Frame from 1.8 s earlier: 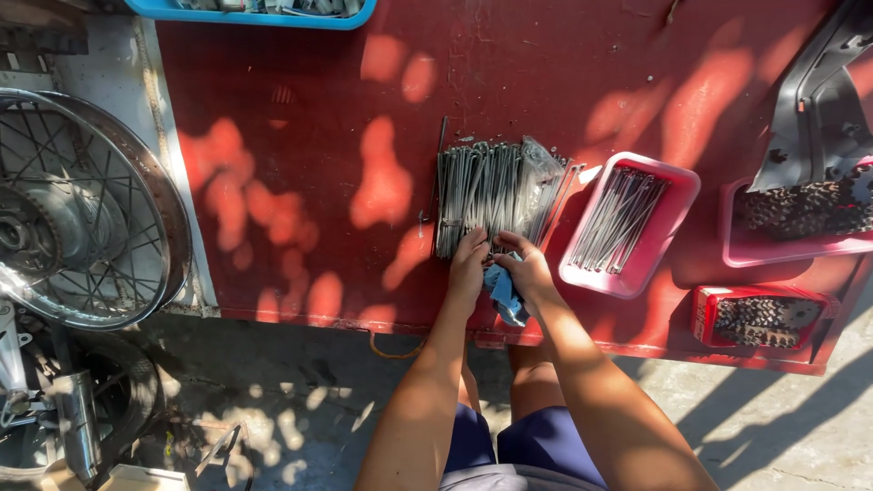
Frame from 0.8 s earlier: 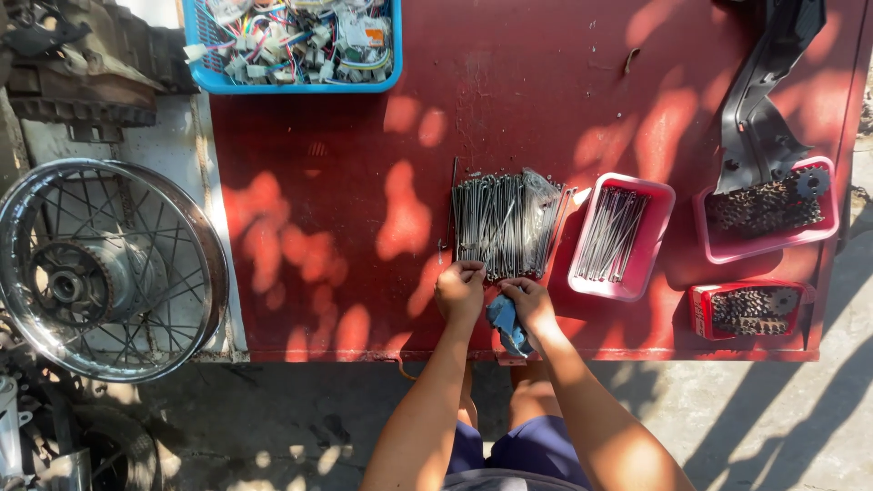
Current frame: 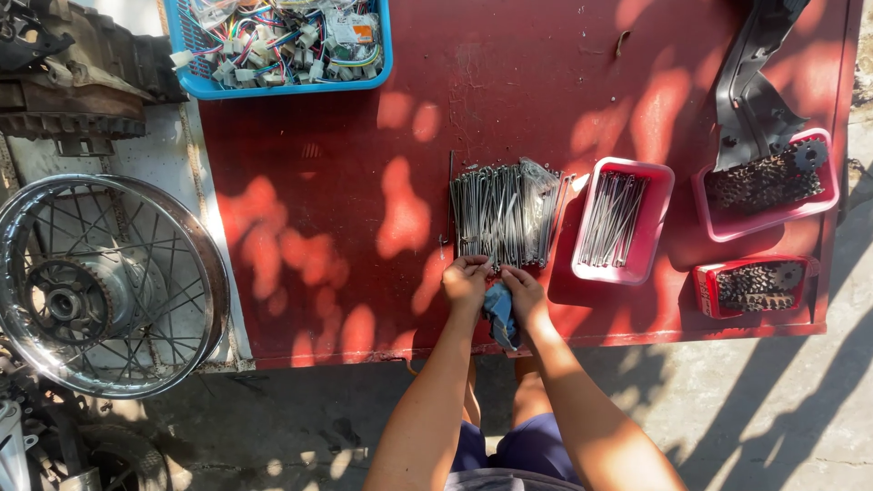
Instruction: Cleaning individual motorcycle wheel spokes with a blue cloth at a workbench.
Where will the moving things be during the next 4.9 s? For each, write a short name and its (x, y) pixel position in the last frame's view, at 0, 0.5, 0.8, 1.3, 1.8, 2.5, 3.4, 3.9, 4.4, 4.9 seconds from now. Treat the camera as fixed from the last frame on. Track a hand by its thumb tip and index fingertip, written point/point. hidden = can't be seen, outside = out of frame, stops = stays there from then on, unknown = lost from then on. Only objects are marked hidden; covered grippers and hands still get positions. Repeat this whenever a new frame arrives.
blue cloth: (499, 314) (495, 308) (494, 308) (523, 286) (630, 279) (704, 411) outside (703, 435) (738, 437) (674, 370)
metal wheel spoke: hidden hidden hidden hidden (685, 238) outside outside outside (871, 365) (847, 318)
left hand: (488, 264)/(486, 259) (478, 260)/(477, 256) (469, 255)/(462, 252) (528, 292)/(514, 271) (607, 380)/(591, 379) outside outside outside/(709, 475) (696, 488)/(676, 468) outside/(702, 484)
right hand: (499, 271)/(496, 268) (490, 267)/(491, 266) (491, 259)/(498, 266) (539, 247)/(527, 252) (656, 256)/(629, 242) (720, 370)/(698, 334) (756, 485)/(689, 417) (718, 375)/(689, 387) (813, 383)/(736, 346) (697, 332)/(661, 315)

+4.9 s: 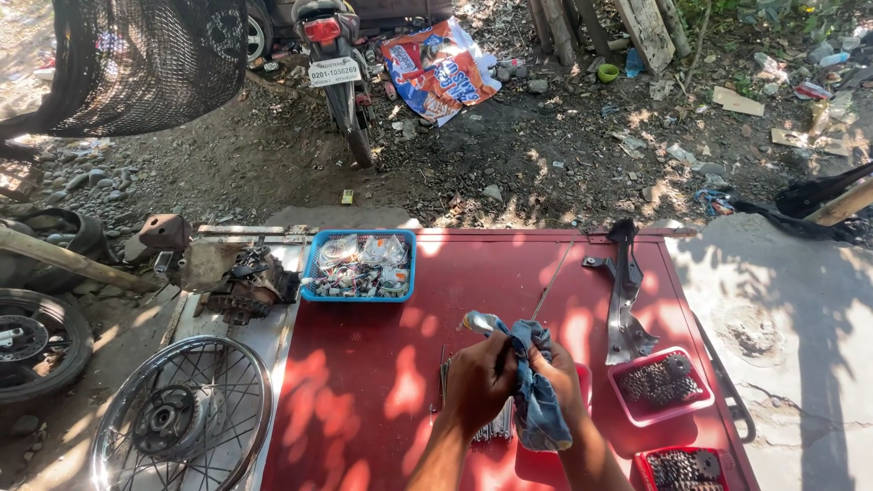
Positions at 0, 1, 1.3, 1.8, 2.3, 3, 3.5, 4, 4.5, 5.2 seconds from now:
blue cloth: (532, 379) (535, 374) (528, 364) (550, 366) (539, 377) (533, 379) (559, 367) (590, 355) (561, 355) (537, 370)
metal wheel spoke: (540, 300) (578, 291) (578, 304) (589, 327) (571, 325) (552, 310) (550, 338) (545, 339) (538, 352) (511, 371)
left hand: (512, 352)/(508, 354) (525, 344)/(531, 338) (521, 345)/(526, 339) (513, 347)/(514, 357) (529, 341)/(541, 353) (510, 352)/(511, 372) (510, 360)/(511, 367) (505, 374)/(509, 379) (507, 381)/(511, 383) (496, 379)/(515, 374)
right hand: (529, 347)/(518, 348) (527, 357)/(516, 330) (518, 352)/(517, 332) (545, 345)/(540, 327) (539, 352)/(533, 335) (525, 339)/(514, 341) (547, 329)/(529, 333) (580, 327)/(572, 318) (584, 326)/(566, 317) (534, 350)/(531, 341)

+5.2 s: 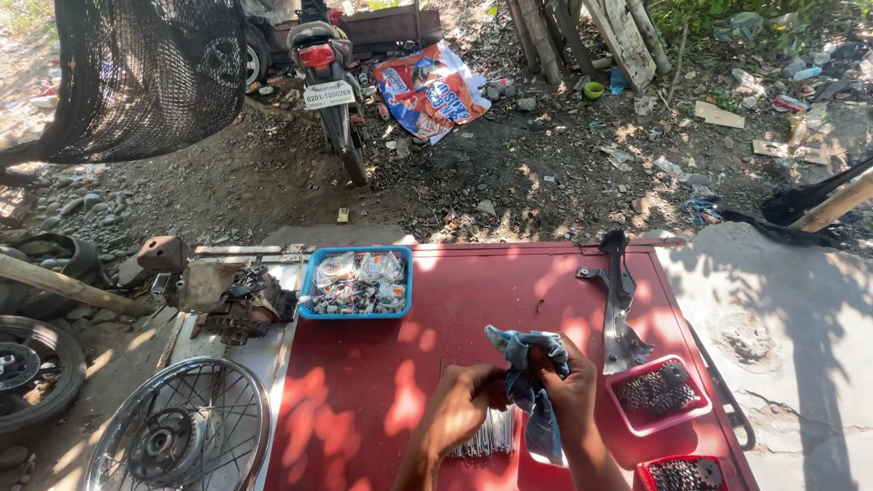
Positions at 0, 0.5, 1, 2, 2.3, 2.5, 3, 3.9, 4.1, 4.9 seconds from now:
blue cloth: (535, 379) (531, 377) (527, 379) (524, 389) (527, 388) (527, 390) (523, 390) (517, 386) (546, 380) (571, 356)
metal wheel spoke: (509, 381) (502, 375) (498, 379) hidden hidden hidden hidden (516, 372) (531, 365) (536, 363)
left hand: (494, 389)/(513, 383) (499, 384)/(503, 378) (503, 383)/(503, 380) (486, 391)/(501, 383) (502, 384)/(496, 378) (495, 388)/(506, 385) (493, 391)/(502, 390) (501, 374)/(500, 375) (501, 388)/(503, 407) (514, 390)/(516, 387)
right hand: (531, 359)/(528, 350) (528, 351)/(521, 349) (524, 356)/(523, 348) (520, 363)/(519, 359) (521, 362)/(522, 360) (526, 365)/(523, 360) (525, 373)/(520, 358) (528, 360)/(521, 352) (554, 347)/(544, 340) (583, 328)/(571, 319)

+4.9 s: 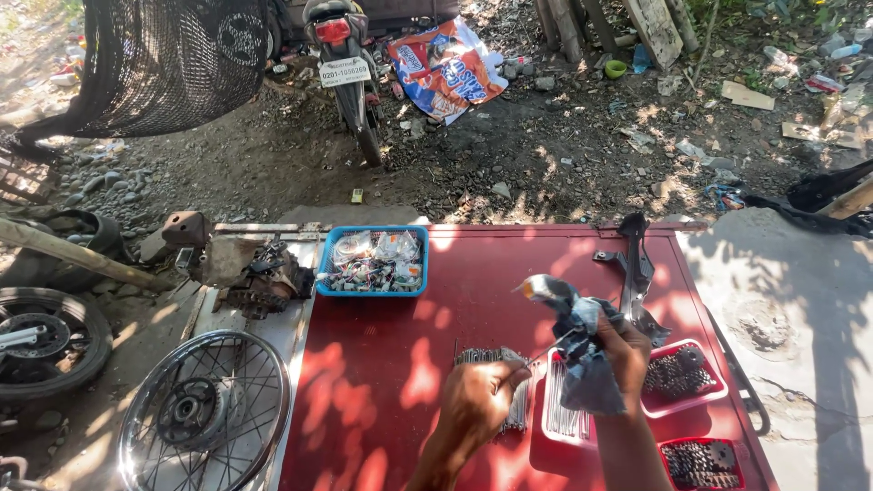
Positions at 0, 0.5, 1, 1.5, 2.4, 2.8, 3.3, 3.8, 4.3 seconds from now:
blue cloth: (584, 344) (594, 345) (522, 384) (520, 390) (528, 373) (562, 364) (540, 387) (541, 367) (552, 395)
metal wheel spoke: (548, 349) (549, 341) (471, 355) (472, 361) (469, 353) (529, 349) (482, 362) (508, 360) (506, 368)
left hand: (525, 375)/(527, 372) (519, 372)/(518, 376) (476, 333)/(458, 294) (467, 335)/(457, 357) (477, 336)/(462, 364) (522, 351)/(517, 366) (476, 337)/(455, 373) (500, 363)/(494, 367) (491, 380)/(485, 385)
right hand: (596, 317)/(584, 307) (608, 310)/(597, 304) (515, 362)/(499, 363) (516, 386)/(516, 390) (523, 343)/(533, 373) (561, 324)/(551, 336) (525, 354)/(528, 381) (541, 331)/(541, 357) (545, 350)/(534, 326)

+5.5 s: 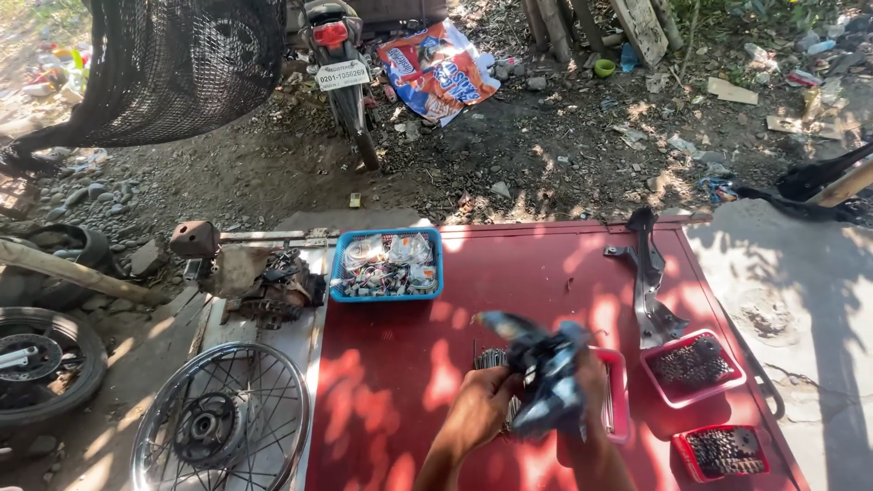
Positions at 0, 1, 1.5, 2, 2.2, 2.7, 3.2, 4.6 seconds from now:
blue cloth: (543, 374) (594, 371) (616, 379) (643, 333) (586, 341) (616, 327) (625, 325) (577, 360)
metal wheel spoke: hidden hidden (570, 343) (543, 297) (583, 314) (614, 327) (597, 325) (625, 312)
left hand: (514, 379)/(523, 393) (560, 334)/(550, 326) (529, 324)/(542, 331) (505, 325)/(512, 319) (550, 329)/(555, 319) (583, 343)/(584, 336) (560, 336)/(555, 329) (569, 335)/(567, 327)
right hand: (552, 354)/(532, 348) (603, 343)/(579, 342) (598, 355)/(602, 365) (654, 299)/(638, 304) (616, 312)/(590, 307) (632, 313)/(617, 310) (638, 301)/(625, 293) (590, 327)/(574, 323)

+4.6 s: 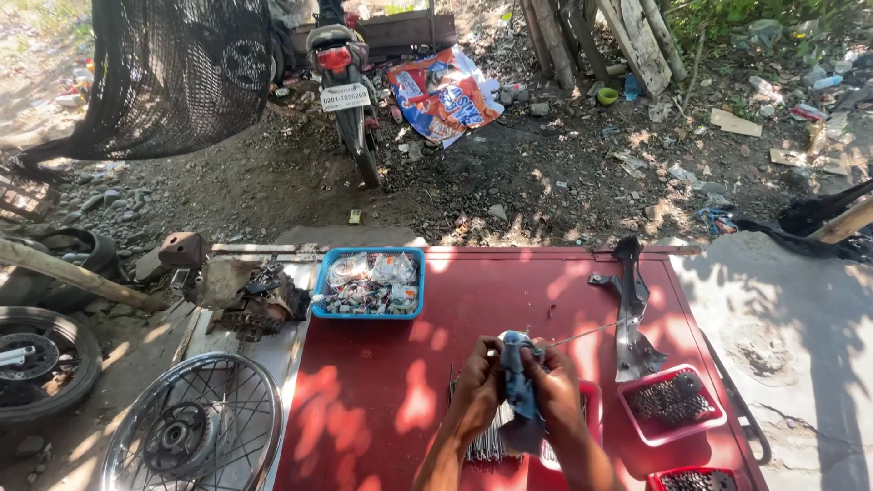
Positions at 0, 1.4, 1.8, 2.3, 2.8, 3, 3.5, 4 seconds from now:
blue cloth: (518, 385) (527, 424) (550, 360) (529, 377) (532, 410) (524, 401) (535, 405) (528, 388)
metal wheel spoke: (567, 338) (480, 339) (528, 361) (509, 363) (491, 370) (489, 371) (505, 369) (503, 367)
left hand: (510, 359)/(509, 350) (482, 336)/(498, 342) (524, 366)/(526, 376) (515, 374)/(516, 364) (491, 383)/(482, 381) (489, 381)/(479, 379) (500, 370)/(487, 374) (499, 374)/(483, 389)
right hand: (532, 351)/(520, 347) (507, 404)/(510, 403) (578, 337)/(564, 320) (546, 341)/(533, 359) (517, 375)/(516, 396) (516, 371)/(525, 384) (533, 349)/(523, 358) (547, 348)/(531, 361)

